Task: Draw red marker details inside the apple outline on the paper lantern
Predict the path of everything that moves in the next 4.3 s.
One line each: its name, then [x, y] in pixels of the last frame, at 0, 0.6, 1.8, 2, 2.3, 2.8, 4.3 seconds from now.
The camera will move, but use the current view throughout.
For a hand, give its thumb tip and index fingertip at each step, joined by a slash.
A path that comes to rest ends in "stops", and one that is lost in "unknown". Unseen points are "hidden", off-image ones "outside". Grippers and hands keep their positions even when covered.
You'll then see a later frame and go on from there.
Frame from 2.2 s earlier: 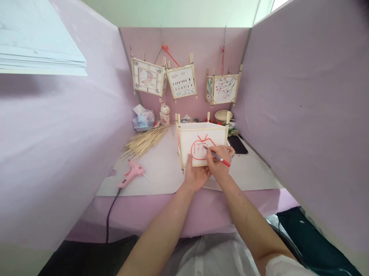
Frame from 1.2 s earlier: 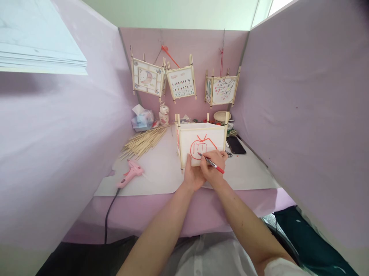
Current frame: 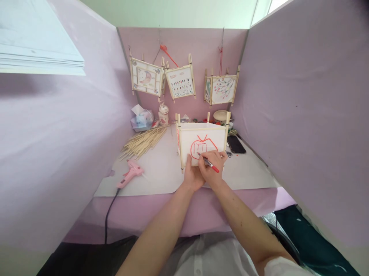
paper lantern with red apple drawing: [202, 143] [202, 143] [201, 143] [201, 144] [201, 143] [201, 143] [185, 145]
red marker pen: [209, 163] [208, 162] [212, 162] [211, 163] [208, 163] [212, 162] [228, 146]
left hand: [190, 154]/[207, 155] [190, 154]/[208, 155] [190, 154]/[205, 152] [189, 154]/[204, 152] [190, 154]/[206, 154] [190, 154]/[206, 153] [171, 161]/[178, 156]
right hand: [202, 157]/[201, 158] [202, 157]/[200, 158] [205, 156]/[205, 157] [204, 156]/[204, 157] [202, 157]/[200, 157] [205, 155]/[204, 157] [229, 147]/[225, 146]

